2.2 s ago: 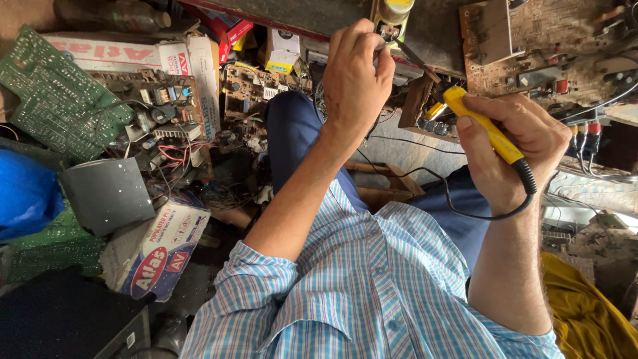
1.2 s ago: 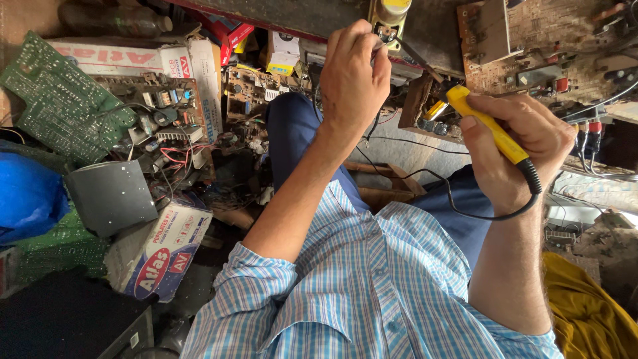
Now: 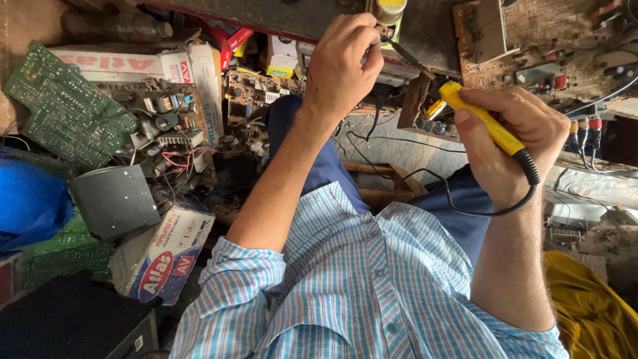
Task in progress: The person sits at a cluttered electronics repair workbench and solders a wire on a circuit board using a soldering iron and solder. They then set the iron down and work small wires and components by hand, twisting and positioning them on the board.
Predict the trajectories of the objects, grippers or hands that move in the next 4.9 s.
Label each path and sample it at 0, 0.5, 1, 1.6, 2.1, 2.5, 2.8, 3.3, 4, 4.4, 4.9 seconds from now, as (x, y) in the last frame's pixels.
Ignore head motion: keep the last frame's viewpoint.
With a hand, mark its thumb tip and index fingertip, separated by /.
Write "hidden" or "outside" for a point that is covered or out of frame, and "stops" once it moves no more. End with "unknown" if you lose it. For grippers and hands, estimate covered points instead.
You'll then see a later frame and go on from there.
yellow soldering iron: (476, 117) (474, 117) (480, 117) (468, 121) (465, 120) (477, 119) (470, 123) (463, 121) (465, 117) (479, 115) (485, 118)
right hand: (465, 107)/(468, 91) (465, 110)/(469, 95) (471, 111)/(475, 95) (456, 114)/(464, 95) (453, 114)/(460, 94) (468, 111)/(473, 97) (459, 116)/(465, 98) (452, 119)/(458, 100) (454, 114)/(458, 93) (467, 106)/(474, 89) (475, 112)/(482, 94)

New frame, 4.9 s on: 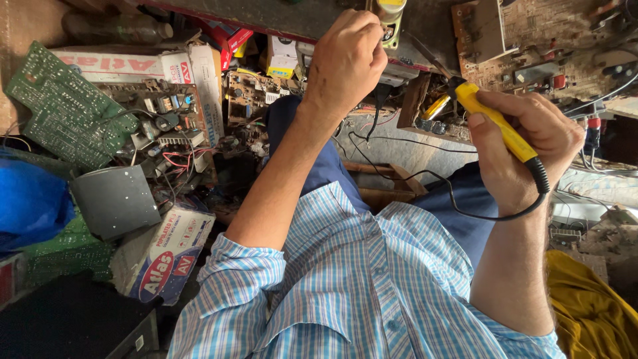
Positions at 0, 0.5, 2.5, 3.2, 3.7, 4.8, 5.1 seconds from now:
yellow soldering iron: (489, 119) (499, 118) (452, 211) hidden hidden hidden hidden
thin two-strand wire: (341, 130) (341, 129) (328, 126) (328, 126) (350, 119) (391, 171) (390, 164)
right hand: (479, 112)/(487, 95) (493, 109)/(499, 97) (459, 231)/(459, 205) (467, 79)/(473, 71) (453, 103)/(458, 97) (414, 147)/(410, 146) (410, 173)/(411, 165)

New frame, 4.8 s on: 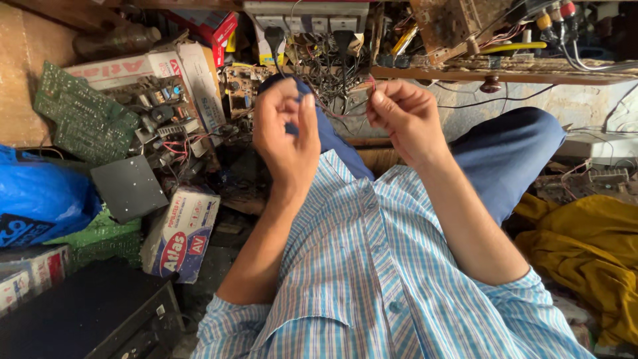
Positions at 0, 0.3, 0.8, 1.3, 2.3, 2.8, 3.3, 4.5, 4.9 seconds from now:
thin two-strand wire: (324, 108) (311, 96) (308, 88) (305, 77) (313, 79) (308, 85) (312, 86) (318, 99) (319, 100)
red and yellow wire cutters: hidden hidden hidden (479, 66) (516, 105) (547, 186) (532, 188) (477, 108) (473, 116)
wooden tool drawer: (498, 52) (498, 52) (517, 53) (524, 77) (541, 77) stops
left hand: (317, 96)/(308, 86) (373, 118)/(364, 107) (351, 108)/(348, 106) (340, 102)/(339, 98) (349, 105)/(355, 92) (371, 96)/(377, 93) (377, 101)/(384, 100) (402, 123)/(406, 124) (407, 119)/(411, 113)
right hand: (377, 96)/(373, 96) (373, 121)/(373, 113) (443, 80)/(460, 51) (443, 121)/(452, 98) (520, 129)/(536, 106) (550, 194)/(550, 197) (518, 207)/(514, 198) (424, 126)/(440, 104) (436, 128)/(455, 99)

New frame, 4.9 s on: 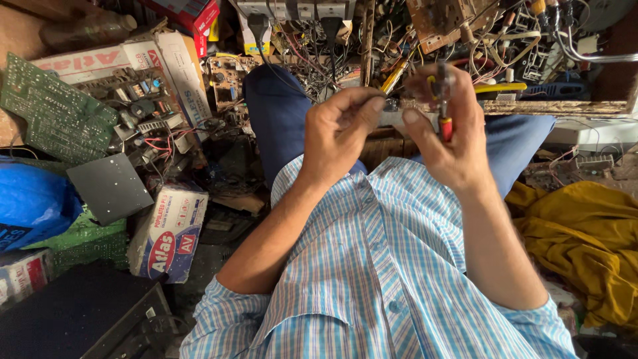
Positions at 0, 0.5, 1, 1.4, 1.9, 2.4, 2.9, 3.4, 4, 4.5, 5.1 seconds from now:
red and yellow wire cutters: (442, 100) (412, 119) (410, 122) (404, 98) (449, 95) (459, 99) (412, 104) (409, 106) (450, 102) (476, 79) (510, 65)
left hand: (379, 105)/(383, 98) (378, 104)/(381, 93) (381, 104)/(382, 93) (389, 71)/(390, 57) (368, 51)/(365, 36) (370, 66)/(370, 43) (385, 75)/(388, 54) (388, 82)/(393, 58) (390, 69)/(390, 57) (359, 64)/(360, 58) (376, 89)/(376, 92)
right hand: (406, 113)/(424, 83) (404, 136)/(420, 88) (402, 132)/(414, 95) (388, 111)/(400, 77) (443, 88)/(430, 76) (429, 104)/(457, 74) (394, 122)/(419, 79) (400, 124)/(415, 82) (437, 94)/(456, 79) (457, 96)/(475, 57) (403, 105)/(447, 89)

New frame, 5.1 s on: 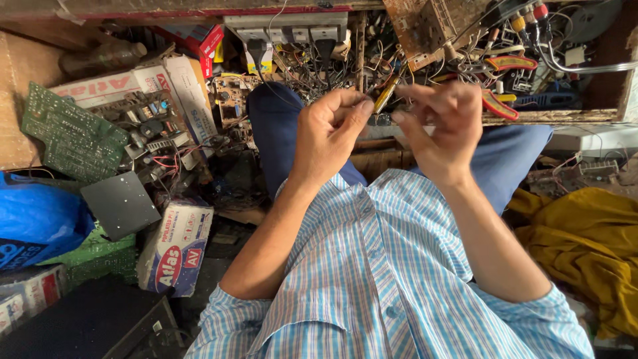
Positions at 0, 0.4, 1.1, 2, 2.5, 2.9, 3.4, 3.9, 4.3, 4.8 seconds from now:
left hand: (368, 105)/(369, 108) (374, 109)/(377, 110) (382, 99)/(381, 95) (381, 102)/(381, 105) (384, 105)/(383, 104) (387, 105)/(386, 105) (386, 106)/(385, 109) (385, 105)/(389, 99) (386, 108)/(386, 109) (385, 120)/(385, 116)
right hand: (396, 118)/(437, 103) (389, 103)/(427, 68) (403, 107)/(429, 91) (407, 110)/(435, 116) (409, 111)/(438, 91) (409, 114)/(434, 134) (412, 115)/(444, 128) (410, 119)/(460, 117) (413, 131)/(449, 137) (401, 119)/(435, 117)

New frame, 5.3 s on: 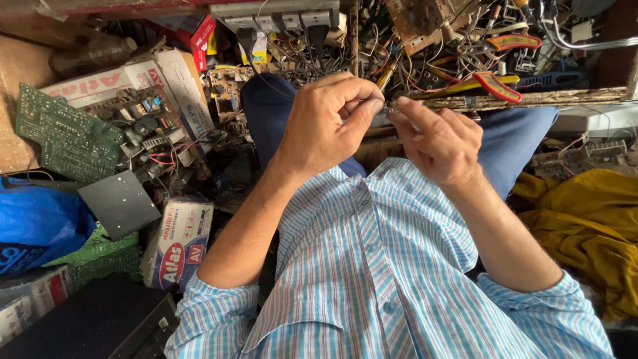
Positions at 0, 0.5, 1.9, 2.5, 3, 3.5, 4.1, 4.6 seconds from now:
left hand: (379, 102)/(378, 101) (381, 103)/(381, 99) (380, 107)/(380, 103) (381, 100)/(383, 95) (379, 100)/(382, 95) (375, 90)/(377, 87) (355, 68)/(359, 61) (379, 91)/(379, 84)
right hand: (398, 113)/(416, 124) (409, 107)/(433, 108) (398, 113)/(429, 119) (404, 107)/(424, 120) (400, 110)/(418, 129) (415, 100)/(451, 93) (376, 109)/(413, 119) (402, 92)/(449, 96)

